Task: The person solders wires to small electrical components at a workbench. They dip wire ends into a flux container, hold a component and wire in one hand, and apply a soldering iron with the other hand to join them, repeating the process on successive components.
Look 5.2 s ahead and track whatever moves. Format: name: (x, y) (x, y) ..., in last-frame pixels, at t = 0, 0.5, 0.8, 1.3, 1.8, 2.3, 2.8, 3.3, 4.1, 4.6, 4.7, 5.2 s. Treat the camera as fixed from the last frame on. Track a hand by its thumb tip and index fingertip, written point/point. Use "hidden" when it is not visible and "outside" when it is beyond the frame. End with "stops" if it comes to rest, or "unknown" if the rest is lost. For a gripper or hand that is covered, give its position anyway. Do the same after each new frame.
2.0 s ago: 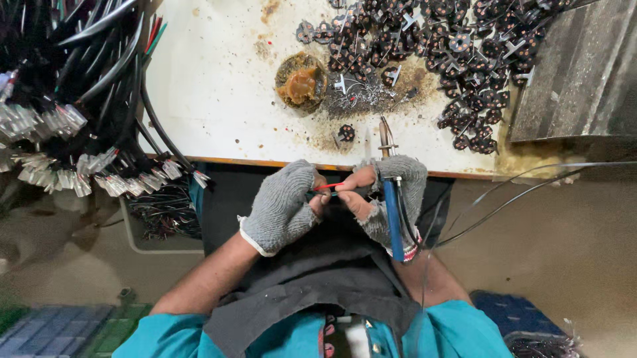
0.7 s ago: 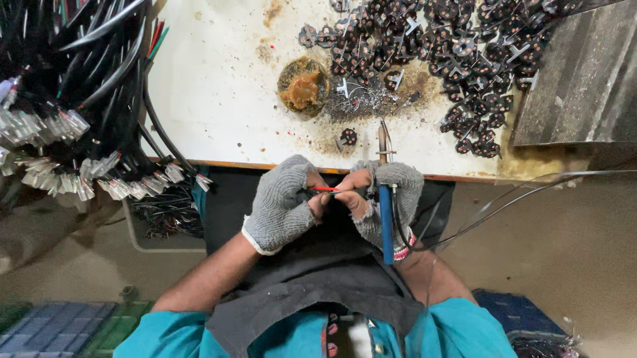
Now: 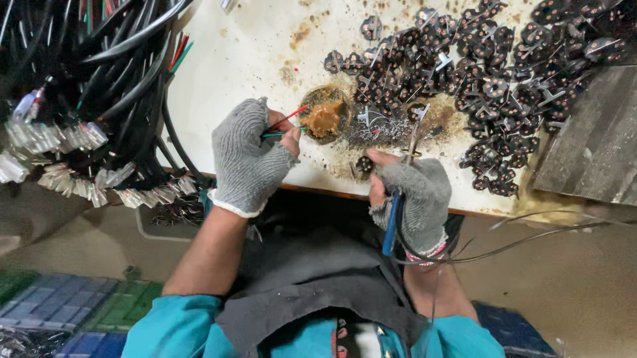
blue-handled soldering iron: (399, 194) (384, 207) (402, 230) (398, 234) (396, 231) (389, 233) (390, 233) (395, 232) (388, 234) (400, 223) (404, 226) (405, 202)
black cable with red and green wires: (269, 130) (298, 193) (329, 191) (333, 191) (339, 188) (341, 184) (341, 182) (342, 179) (342, 179) (336, 180) stops
round black switch component: (364, 164) (350, 180) (348, 173) stops
left hand: (293, 135)/(281, 135) (323, 192)/(311, 192) (339, 195)/(331, 186) (339, 197)/(330, 187) (345, 192)/(333, 189) (345, 191)/(332, 189) (346, 190)/(334, 185) (346, 189)/(336, 179) (347, 187)/(335, 182) (344, 190)/(337, 175) (342, 187)/(334, 177) (342, 189)/(332, 180)
right hand: (377, 176)/(379, 175) (343, 204)/(363, 182) (377, 246)/(385, 202) (375, 226)/(379, 211) (375, 224)/(376, 211) (371, 222)/(369, 208) (372, 219)/(368, 207) (374, 229)/(377, 213) (377, 222)/(367, 209) (381, 214)/(386, 198) (382, 211)/(388, 196) (372, 192)/(397, 167)

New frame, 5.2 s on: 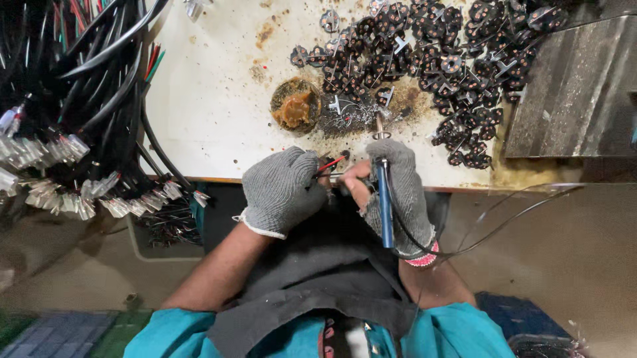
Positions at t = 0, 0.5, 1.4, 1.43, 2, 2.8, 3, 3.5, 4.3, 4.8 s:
blue-handled soldering iron: (383, 184) (382, 168) (391, 182) (391, 182) (423, 176) (401, 178) (397, 185) (389, 212) (355, 182) (353, 188)
black cable with red and green wires: (317, 173) (319, 169) (317, 178) (317, 179) (243, 149) (251, 117) (245, 145) (312, 208) (303, 171) (306, 174)
round black switch component: (326, 163) (326, 160) (329, 157) (327, 155) (241, 122) (254, 94) (248, 118) (338, 197) (318, 168) (319, 172)
left hand: (323, 179)/(312, 170) (325, 178)/(313, 167) (320, 188)/(319, 181) (321, 189)/(320, 182) (270, 151)/(256, 161) (276, 122)/(263, 125) (279, 140)/(261, 147) (332, 221)/(322, 217) (310, 178)/(304, 169) (308, 172)/(302, 168)
right hand: (352, 178)/(372, 151) (346, 167)/(369, 141) (336, 174)/(345, 177) (337, 176)/(346, 178) (371, 160)/(421, 155) (355, 164)/(397, 157) (349, 168)/(392, 160) (331, 207)/(342, 186) (319, 180)/(328, 164) (323, 182)/(330, 176)

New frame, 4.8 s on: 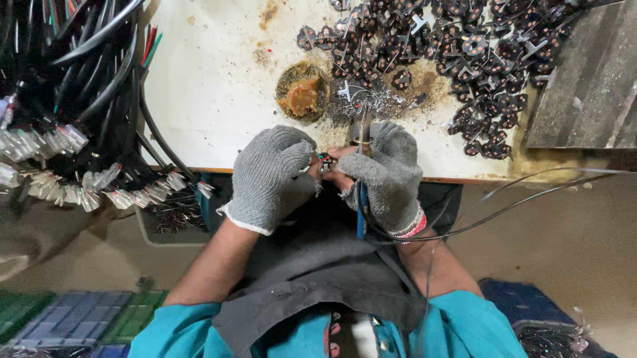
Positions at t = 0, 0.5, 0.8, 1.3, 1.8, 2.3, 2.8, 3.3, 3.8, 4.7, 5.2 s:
blue-handled soldering iron: (361, 179) (375, 205) (375, 206) (369, 210) (378, 207) (373, 211) (375, 210) (433, 155) (381, 183) (360, 163) (379, 167)
black cable with red and green wires: (313, 164) (310, 168) (312, 160) (315, 160) (315, 160) (318, 157) (318, 160) (314, 166) (312, 163) (316, 161) (298, 194)
round black switch component: (326, 161) (325, 159) (323, 155) (326, 153) (326, 153) (327, 152) (328, 153) (326, 157) (324, 156) (327, 154) (340, 164)
round black switch component: (401, 80) (401, 80) (401, 80) (401, 80) (401, 80) (401, 80) (401, 80) (401, 80) (382, 99) (351, 128) (353, 130)
left hand: (314, 162)/(309, 158) (316, 166)/(309, 159) (317, 166)/(310, 156) (318, 168)/(315, 148) (323, 169)/(316, 147) (322, 163)/(317, 146) (322, 168)/(316, 148) (323, 164)/(315, 153) (317, 164)/(311, 150) (321, 162)/(314, 151) (278, 205)/(273, 177)
right hand: (331, 173)/(338, 166) (344, 209)/(349, 174) (353, 197)/(353, 182) (350, 203)/(344, 187) (362, 195)/(359, 184) (361, 204)/(348, 189) (356, 200)/(353, 188) (403, 131)/(426, 109) (354, 165)/(358, 157) (350, 147)/(344, 145) (356, 148)/(355, 144)

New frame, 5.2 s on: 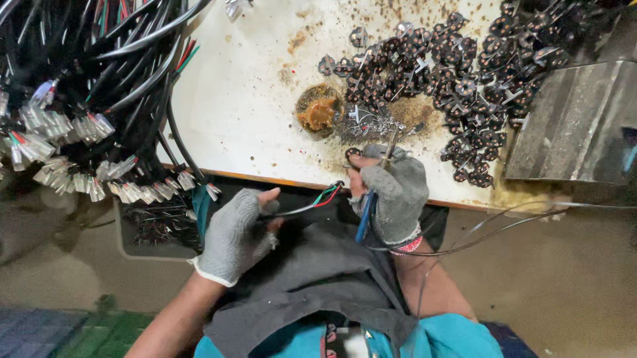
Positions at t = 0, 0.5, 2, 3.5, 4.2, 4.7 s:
blue-handled soldering iron: (375, 189) (375, 192) (387, 233) (398, 225) (394, 219) (393, 185)
black cable with red and green wires: hidden hidden (322, 228) (317, 216) (314, 213) (272, 131)
left hand: (276, 219)/(275, 191) (359, 64)/(367, 1) (300, 267)/(307, 230) (330, 228)/(323, 220) (334, 221)/(326, 216) (291, 133)/(281, 136)
right hand: (356, 171)/(356, 167) (367, 179)/(358, 156) (337, 232)/(345, 227) (350, 220)/(352, 217) (348, 216)/(353, 211) (368, 164)/(369, 150)

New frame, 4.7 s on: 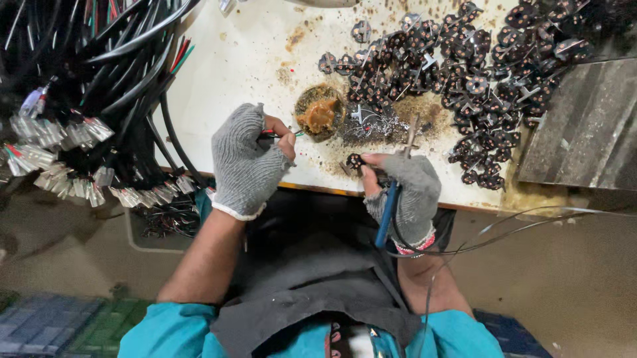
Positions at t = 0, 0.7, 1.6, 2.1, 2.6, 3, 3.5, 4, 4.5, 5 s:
blue-handled soldering iron: (394, 189) (371, 193) (390, 225) (377, 231) (382, 224) (392, 217) (397, 213) (389, 223) (378, 227) (381, 224)
black cable with red and green wires: (269, 134) (270, 152) (324, 178) stops
round black switch component: (354, 161) (343, 170) stops
left hand: (289, 136)/(279, 139) (294, 148)/(284, 149) (331, 181)/(331, 172) stops
right hand: (369, 167)/(369, 153) (344, 182)/(353, 174) (362, 223)/(371, 201) (355, 213)/(367, 218) (364, 211)/(362, 197) (372, 204)/(373, 188) (373, 198)/(373, 185) (373, 208)/(373, 196) (358, 220)/(359, 202) (368, 211)/(369, 198)

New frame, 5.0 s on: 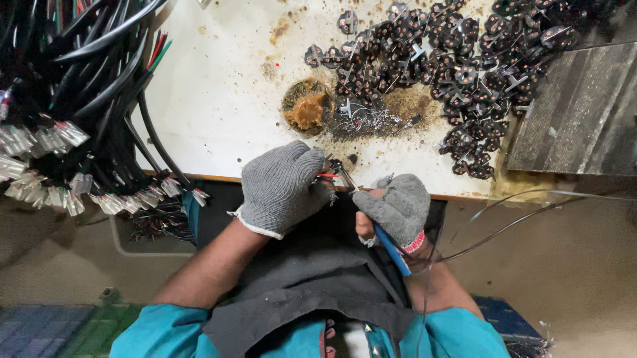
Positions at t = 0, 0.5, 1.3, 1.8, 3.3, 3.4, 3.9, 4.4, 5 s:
blue-handled soldering iron: (374, 222) (385, 194) (386, 199) (378, 191) (408, 220) (422, 194) (412, 184) (406, 186) (390, 205)
black cable with red and green wires: (318, 176) (318, 175) (319, 176) (318, 175) (288, 192) (246, 149) (257, 116) (256, 119) (304, 205)
round black switch component: (335, 165) (335, 165) (333, 168) (331, 166) (301, 160) (251, 111) (263, 84) (261, 88) (337, 189)
left hand: (322, 181)/(318, 170) (329, 187)/(317, 169) (329, 184)/(317, 172) (323, 183)/(315, 168) (306, 194)/(291, 195) (270, 154)/(256, 160) (275, 125)/(264, 125) (277, 125)/(265, 127) (318, 219)/(308, 212)
right hand: (360, 209)/(361, 196) (363, 179)/(374, 157) (353, 183)/(360, 176) (329, 192)/(355, 175) (358, 200)/(374, 198) (374, 172)/(386, 176) (369, 161)/(407, 158) (365, 165)/(399, 165) (337, 205)/(354, 182)

